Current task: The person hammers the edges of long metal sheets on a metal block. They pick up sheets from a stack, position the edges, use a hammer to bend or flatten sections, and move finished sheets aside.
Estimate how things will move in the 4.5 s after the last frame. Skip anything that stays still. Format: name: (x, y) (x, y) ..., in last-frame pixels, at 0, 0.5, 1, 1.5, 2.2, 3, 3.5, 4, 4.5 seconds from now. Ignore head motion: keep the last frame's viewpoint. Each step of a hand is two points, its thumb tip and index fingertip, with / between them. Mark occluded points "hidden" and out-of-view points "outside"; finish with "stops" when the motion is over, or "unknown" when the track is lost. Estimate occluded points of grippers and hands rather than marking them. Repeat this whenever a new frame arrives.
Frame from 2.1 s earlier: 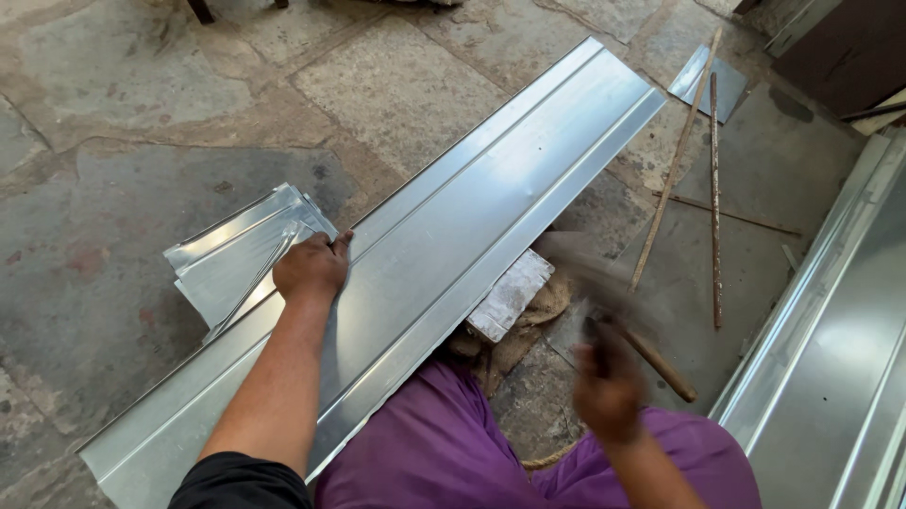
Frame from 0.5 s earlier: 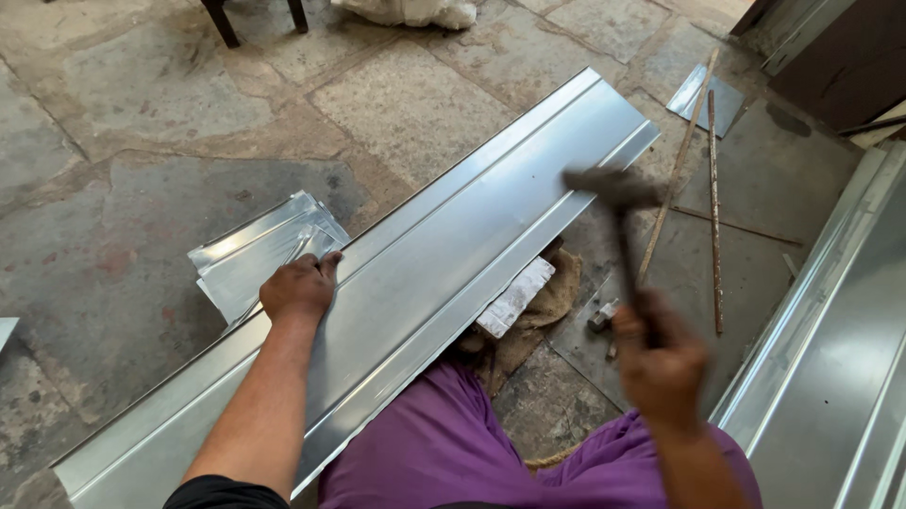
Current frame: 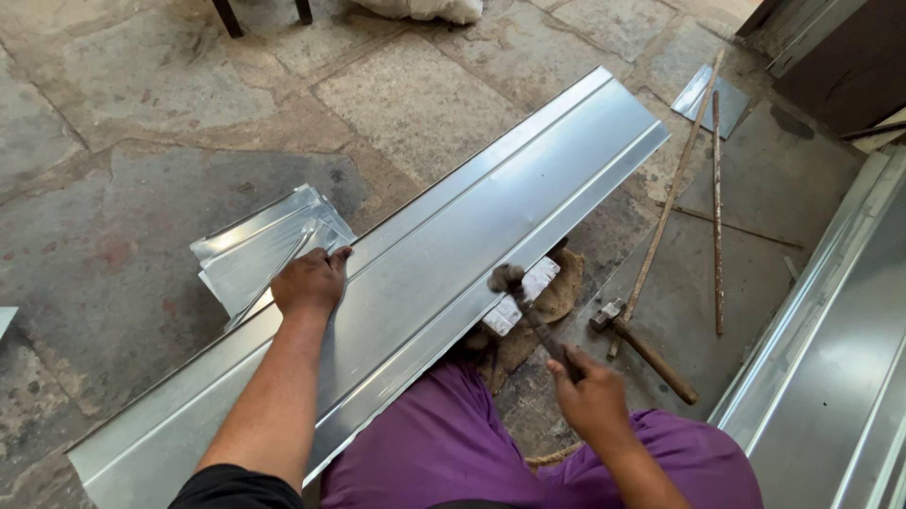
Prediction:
long ribbed metal sheet: (403, 281) (414, 279) (397, 286) (391, 291) (383, 297) (403, 304) (431, 287) (434, 290) (430, 298)
ball-peen hammer with metal handle: (538, 322) (651, 339) (861, 374) (650, 251) (772, 226) (803, 288) (751, 297) (732, 286) (613, 318)
left hand: (348, 248)/(328, 268) (358, 243)/(339, 265) (342, 256)/(322, 276) (331, 263)/(311, 288) (318, 273)/(299, 300) (329, 296)/(314, 297) (397, 262)/(366, 265) (430, 230)/(392, 241) (428, 233)/(391, 243)
right hand: (552, 366)/(558, 348) (593, 359)/(602, 333) (764, 378)/(769, 340) (645, 332)/(648, 311) (700, 315)/(698, 304) (698, 324)/(707, 299) (696, 346)/(697, 328) (694, 346)/(701, 325) (617, 356)/(626, 339)

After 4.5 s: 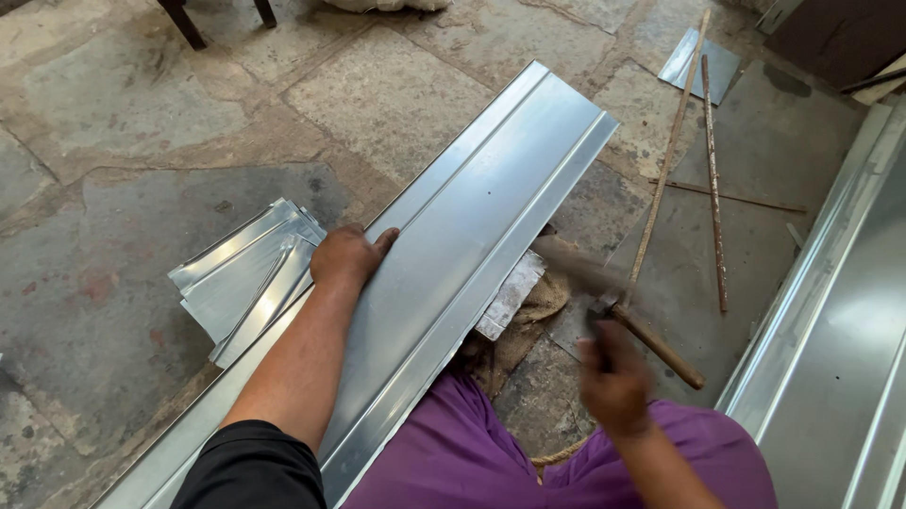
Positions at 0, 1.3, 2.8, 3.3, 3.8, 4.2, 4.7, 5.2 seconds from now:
long ribbed metal sheet: (408, 300) (401, 303) (391, 319) (390, 321) (383, 323) (378, 328) stops
ball-peen hammer with metal handle: (595, 308) (608, 325) (584, 284) (597, 297) outside (581, 271) (566, 310) (888, 325)
left hand: (398, 233)/(362, 245) (391, 244)/(356, 253) (372, 266)/(336, 255) (379, 268)/(337, 268) (380, 281)/(329, 279) (378, 281)/(330, 270) (385, 282)/(336, 257) (375, 285)/(325, 256)
right hand: (601, 349)/(610, 330) (593, 357)/(598, 338) (595, 339)/(603, 312) (596, 332)/(605, 312) (730, 334)/(745, 318) (597, 321)/(608, 289) (585, 332)/(588, 315) (723, 317)/(728, 303)

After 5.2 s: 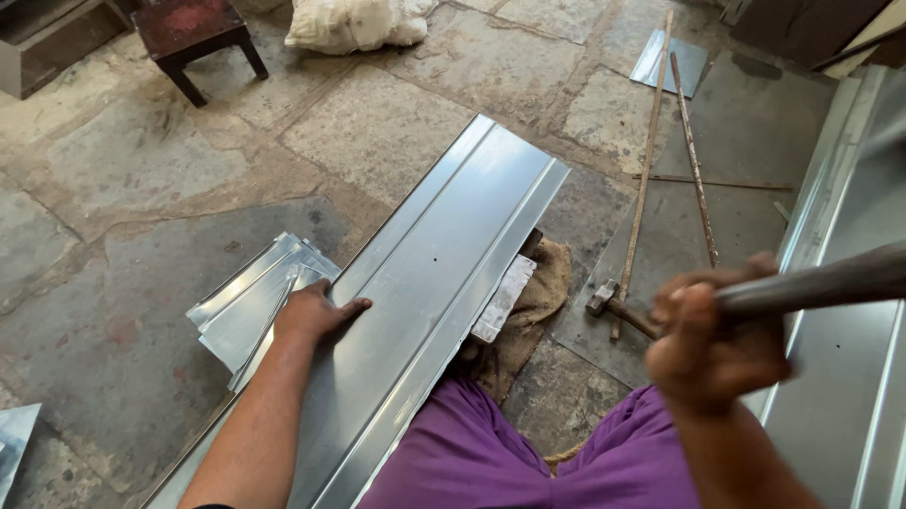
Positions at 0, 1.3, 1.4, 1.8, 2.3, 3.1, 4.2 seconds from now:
long ribbed metal sheet: (375, 348) (366, 358) (365, 359) (362, 364) (356, 374) (356, 378) (353, 385)
ball-peen hammer with metal handle: (828, 286) (796, 251) (640, 292) (653, 198) (549, 289) (632, 207) (563, 300)
left hand: (373, 304)/(325, 281) (356, 326)/(309, 306) (357, 326)/(309, 307) (351, 336)/(303, 315) (346, 344)/(300, 326) (338, 358)/(292, 343) (328, 376)/(279, 355)
right hand: (682, 296)/(687, 282) (663, 297)/(676, 277) (604, 324)/(609, 307) (641, 285)/(651, 266) (574, 332)/(578, 301) (638, 280)/(656, 258) (593, 318)/(593, 303)

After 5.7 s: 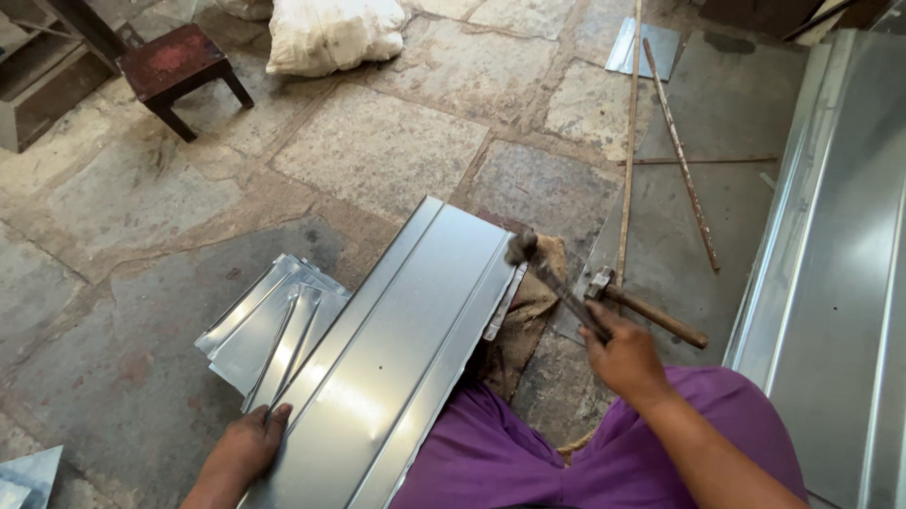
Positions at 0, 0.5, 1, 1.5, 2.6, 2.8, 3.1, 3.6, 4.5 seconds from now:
long ribbed metal sheet: (355, 403) (351, 402) (345, 407) (347, 408) (277, 503) (282, 499) (304, 461) (386, 358) (423, 308)
ball-peen hammer with metal handle: (558, 288) (754, 254) (760, 129) (584, 233) (568, 253) (538, 292) (576, 302) (607, 321) (589, 334)
left hand: (283, 404)/(263, 410) (269, 410)/(262, 421) (258, 415)/(251, 423) (258, 419)/(254, 417) (251, 413)/(248, 427) (247, 414)/(245, 431) (273, 378)/(269, 397) (315, 350)/(300, 373) (372, 319)/(343, 304)
right hand: (582, 324)/(586, 297) (640, 281)/(639, 281) (682, 231)/(698, 216) (596, 287)/(596, 271) (570, 303)/(576, 294) (567, 332)/(571, 307) (584, 342)/(586, 338) (609, 346)/(610, 349) (596, 353)/(595, 361)

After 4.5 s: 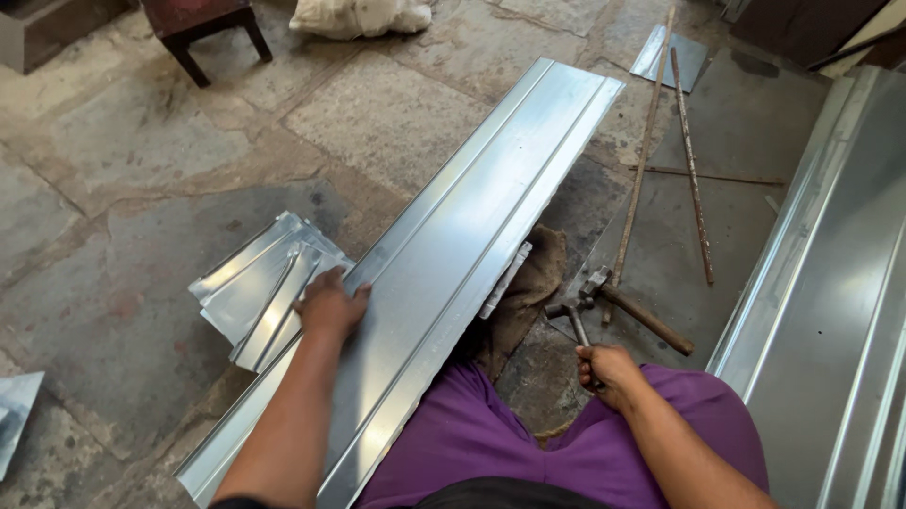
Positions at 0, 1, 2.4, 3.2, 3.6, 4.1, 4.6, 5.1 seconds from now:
long ribbed metal sheet: (418, 283) (411, 282) (413, 284) (414, 290) (421, 273) (467, 225) (465, 179) outside
ball-peen hammer with metal handle: (578, 328) (557, 353) (568, 384) stops
left hand: (366, 287)/(339, 269) (207, 439)/(227, 458) (294, 413)/(266, 390) (460, 346)/(452, 309) (462, 321)/(458, 294) (390, 298)/(411, 272) (262, 436)/(288, 371) (311, 134)/(323, 134)
right hand: (582, 347)/(580, 355) (569, 379)/(566, 372) (428, 406)/(428, 363) (518, 345)/(511, 337) (549, 325)/(531, 324) (544, 319)/(519, 326) (511, 217)/(468, 219) outside

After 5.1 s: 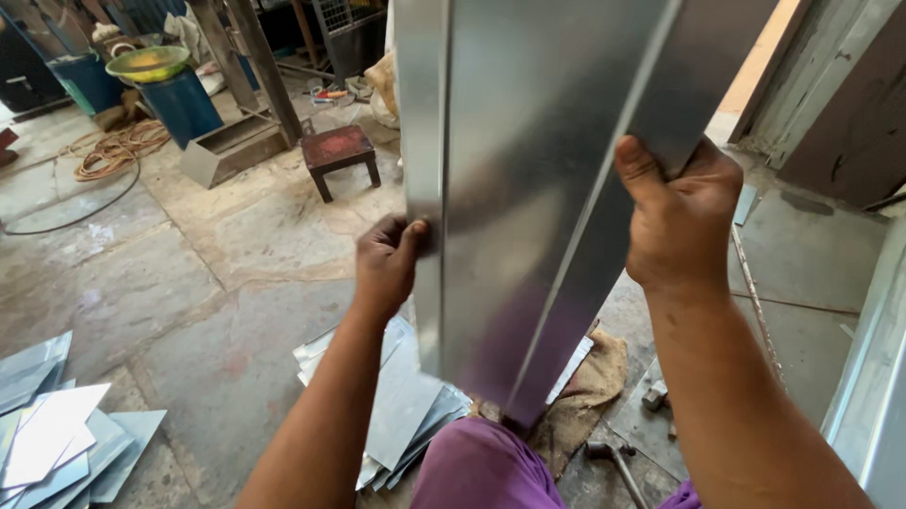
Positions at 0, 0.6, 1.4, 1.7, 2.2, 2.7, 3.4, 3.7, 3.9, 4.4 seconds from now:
long ribbed metal sheet: (545, 127) (439, 250) (493, 393) (490, 419) (472, 410) (473, 365) (563, 277) (561, 270) stops
ball-peen hammer with metal handle: (623, 474) (623, 474) (623, 474) (623, 474) (623, 474) (623, 474) (597, 473) (593, 467) (590, 460) (593, 483)
left hand: (422, 222)/(427, 224) (410, 408)/(405, 399) outside/(408, 490) (376, 463)/(353, 442) (315, 476)/(290, 497) (335, 452)/(297, 473) (457, 367)/(419, 385) (473, 352)/(445, 370) (469, 354)/(443, 371) (464, 349)/(439, 361)
right hand: (622, 140)/(625, 145) (511, 271)/(515, 274) (558, 379)/(538, 362) (588, 386)/(555, 366) (573, 378)/(546, 355) (564, 407)/(582, 378) (569, 434)/(574, 419) (575, 427)/(581, 415) (576, 419)/(580, 408) (569, 436)/(587, 424)

